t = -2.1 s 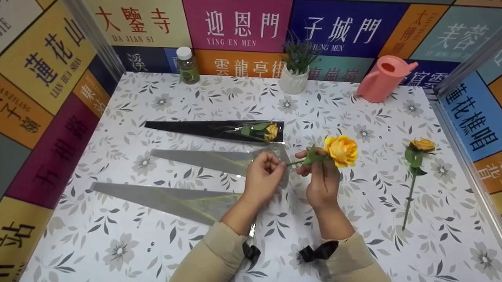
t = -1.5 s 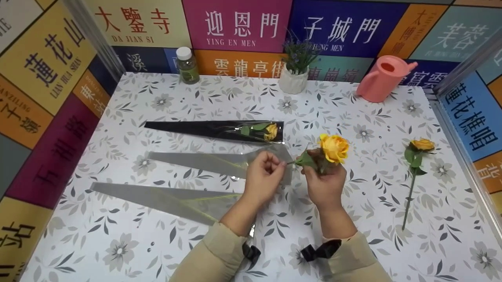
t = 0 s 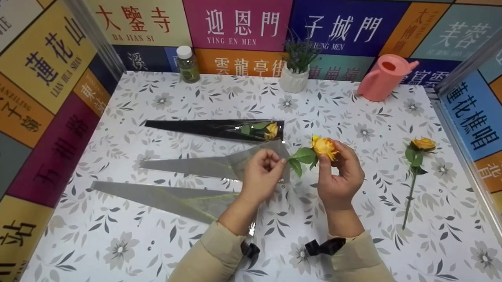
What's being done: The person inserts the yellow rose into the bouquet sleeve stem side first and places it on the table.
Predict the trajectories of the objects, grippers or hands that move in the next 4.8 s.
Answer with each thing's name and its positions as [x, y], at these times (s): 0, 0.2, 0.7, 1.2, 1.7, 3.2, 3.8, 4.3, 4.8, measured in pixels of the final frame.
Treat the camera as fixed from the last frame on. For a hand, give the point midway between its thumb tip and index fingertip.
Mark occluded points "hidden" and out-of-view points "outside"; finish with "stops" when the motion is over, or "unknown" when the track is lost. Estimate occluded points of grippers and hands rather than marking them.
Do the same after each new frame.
yellow rose: [318, 150] [316, 149] [319, 148] [313, 150] [302, 154] [286, 157] [281, 156] stops
right hand: [333, 144] [330, 144] [332, 141] [326, 145] [314, 151] [304, 156] [301, 157] [297, 159] [295, 158]

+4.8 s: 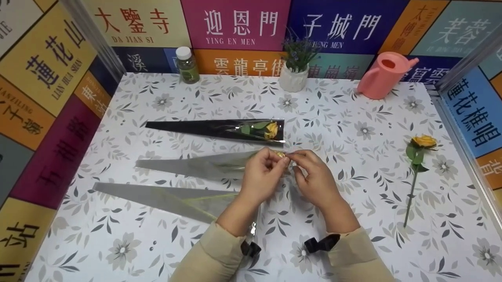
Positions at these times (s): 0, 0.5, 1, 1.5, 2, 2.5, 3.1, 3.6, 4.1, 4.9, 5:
yellow rose: [280, 157] [283, 165] [281, 158] [278, 155] [272, 162] stops
gray translucent bouquet sleeve: [219, 166] [225, 159] [222, 160] [218, 159] stops
gray translucent bouquet sleeve: [183, 201] [183, 201] [183, 201] [183, 201] [183, 201] [183, 201] [183, 201] [183, 201] [179, 209] [185, 215] [189, 217]
left hand: [290, 157] [287, 156] [290, 157] [284, 154] [255, 153] [255, 157] [249, 150] [246, 173] [246, 213] [253, 205] [260, 200]
right hand: [295, 157] [299, 166] [297, 161] [291, 170] [293, 170] [291, 169] [289, 167] [301, 159] [312, 173] [289, 194] [287, 197]

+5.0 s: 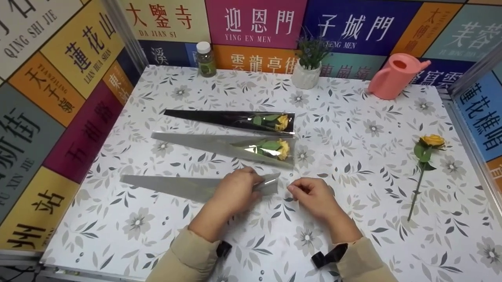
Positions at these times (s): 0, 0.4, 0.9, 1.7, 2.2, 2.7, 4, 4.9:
yellow rose: [424, 153] [424, 153] [424, 153] [424, 153] [424, 153] [424, 153] [420, 151] [415, 124]
gray translucent bouquet sleeve: [202, 189] [225, 182] [225, 178] [226, 183] [228, 178] [231, 175] stops
left hand: [268, 185] [292, 180] [295, 170] [287, 171] [287, 177] [287, 178] [290, 179] [292, 178]
right hand: [294, 184] [299, 180] [298, 183] [300, 182] [307, 183] [350, 160] [425, 174] [387, 153]

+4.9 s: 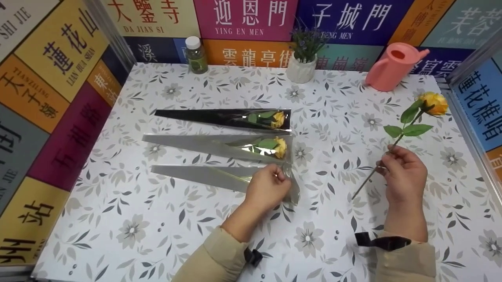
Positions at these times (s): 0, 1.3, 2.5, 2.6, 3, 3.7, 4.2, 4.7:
yellow rose: [416, 118] [384, 151] [349, 157] [348, 160] [343, 154] [351, 170] [358, 170] [335, 174]
gray translucent bouquet sleeve: [227, 178] [229, 178] [236, 181] [236, 182] [237, 186] [235, 188] [233, 187] [230, 187]
left hand: [290, 178] [295, 178] [300, 179] [300, 179] [302, 181] [302, 181] [302, 181] [299, 178]
right hand: [388, 148] [333, 166] [316, 168] [317, 170] [319, 169] [338, 167] [342, 165] [324, 171]

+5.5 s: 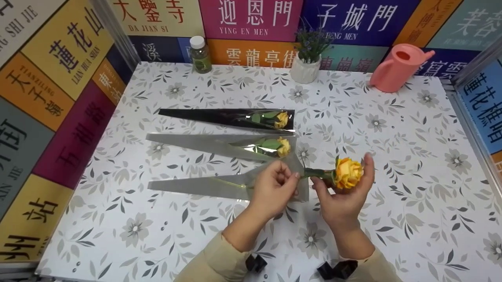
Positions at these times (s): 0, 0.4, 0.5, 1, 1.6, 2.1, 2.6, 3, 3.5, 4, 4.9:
yellow rose: [339, 174] [333, 173] [333, 173] [326, 173] [318, 175] [312, 176] [310, 179] [305, 174] [300, 172] [296, 172] [293, 178]
gray translucent bouquet sleeve: [230, 186] [229, 186] [229, 185] [227, 185] [229, 182] [230, 179] [230, 178] [227, 180] [225, 180] [223, 178] [225, 174]
right hand: [339, 162] [347, 168] [348, 167] [341, 168] [331, 173] [327, 175] [324, 177] [319, 171] [313, 174] [304, 179] [304, 180]

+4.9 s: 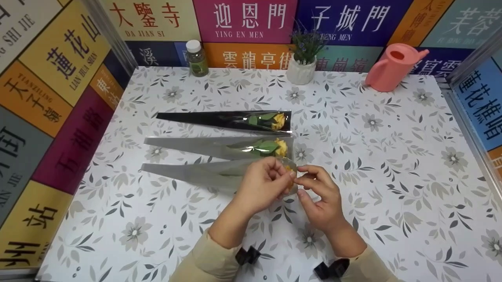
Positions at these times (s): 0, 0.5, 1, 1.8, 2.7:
left hand: [295, 173] [296, 175] [287, 177] [244, 183] unknown

